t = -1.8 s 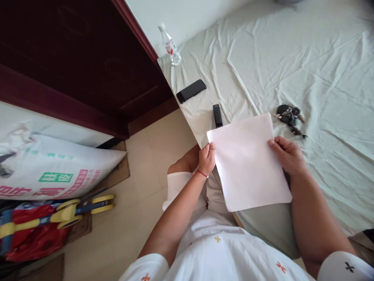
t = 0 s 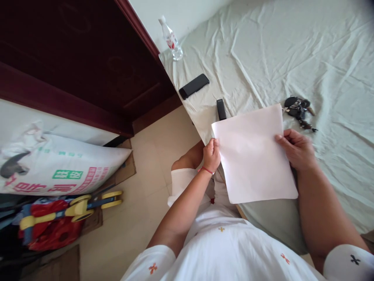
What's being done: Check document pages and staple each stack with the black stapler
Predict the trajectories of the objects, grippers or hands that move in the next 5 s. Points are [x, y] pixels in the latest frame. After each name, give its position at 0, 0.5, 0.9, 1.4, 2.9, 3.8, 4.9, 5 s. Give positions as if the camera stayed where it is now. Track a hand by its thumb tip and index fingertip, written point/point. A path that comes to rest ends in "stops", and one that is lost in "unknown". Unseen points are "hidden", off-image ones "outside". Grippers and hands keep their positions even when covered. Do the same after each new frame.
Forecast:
left hand: [218, 139]/[215, 149] [216, 139]/[215, 148] [215, 139]/[214, 148] [216, 139]/[214, 148] [235, 181]/[222, 154] [232, 166]/[226, 143] [234, 166]/[216, 137] [234, 166]/[215, 137]

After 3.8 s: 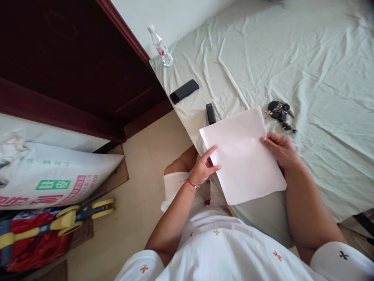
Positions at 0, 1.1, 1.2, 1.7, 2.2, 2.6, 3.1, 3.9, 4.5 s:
left hand: [222, 167]/[217, 145] [223, 167]/[207, 140] [224, 167]/[206, 140] [222, 168]/[205, 140] [222, 169]/[203, 141] [221, 169]/[204, 141] [222, 168]/[205, 140] [221, 168]/[205, 140] [220, 166]/[220, 152]

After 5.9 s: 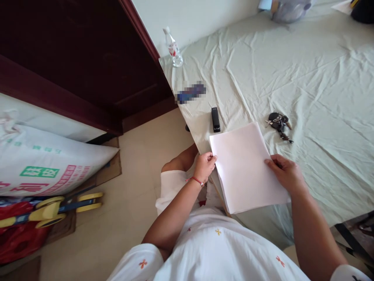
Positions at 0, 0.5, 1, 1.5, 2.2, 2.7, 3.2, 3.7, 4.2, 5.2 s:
black smartphone: [191, 93] [191, 93] [191, 93] [191, 93] [192, 91] [193, 105] [194, 108] stops
left hand: [219, 156]/[216, 160] [220, 154]/[214, 161] [208, 152]/[209, 153] [183, 125]/[174, 119] [187, 106]/[175, 90] [196, 117]/[183, 114] [200, 122]/[186, 120] [201, 124]/[189, 119] stops

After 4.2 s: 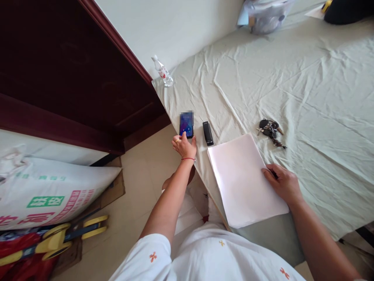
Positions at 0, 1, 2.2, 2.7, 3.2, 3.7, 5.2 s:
left hand: [193, 137]/[186, 132] [194, 137]/[186, 133] [213, 170]/[199, 158] [213, 173]/[210, 183] [216, 171]/[211, 177] [215, 172]/[214, 176] [214, 169]/[214, 173]
right hand: [263, 170]/[264, 171] [264, 170]/[265, 171] [271, 178]/[273, 181] [268, 175]/[269, 178] [267, 172]/[268, 174] [265, 171]/[267, 174] [266, 169]/[267, 172]

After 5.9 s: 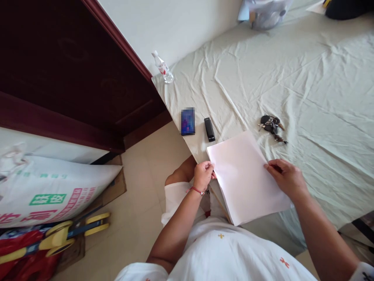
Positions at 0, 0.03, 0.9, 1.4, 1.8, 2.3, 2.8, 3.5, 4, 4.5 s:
black smartphone: [188, 122] [188, 122] [188, 122] [188, 122] [188, 122] [188, 122] [188, 122] [188, 122] [188, 120] [188, 132]
left hand: [215, 164]/[216, 168] [215, 164]/[216, 168] [206, 158]/[207, 159] [196, 135]/[183, 126] [197, 135]/[185, 129] [197, 135]/[185, 128] [197, 135]/[186, 128] [197, 135]/[178, 128] [198, 128]/[177, 122] [195, 142]/[183, 141]
right hand: [265, 164]/[267, 168] [265, 164]/[267, 168] [245, 175]/[240, 173] stops

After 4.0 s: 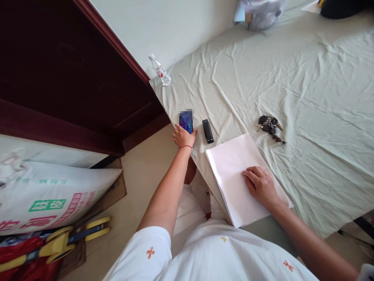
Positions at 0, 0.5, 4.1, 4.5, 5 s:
black smartphone: [186, 122] [186, 135] [193, 134] stops
left hand: [196, 130]/[175, 125] [193, 144]/[182, 143] [223, 187]/[223, 185] stops
right hand: [246, 175]/[240, 175] [246, 175]/[240, 175] [227, 195]/[223, 189] [266, 167]/[268, 166] [268, 169]/[268, 167]

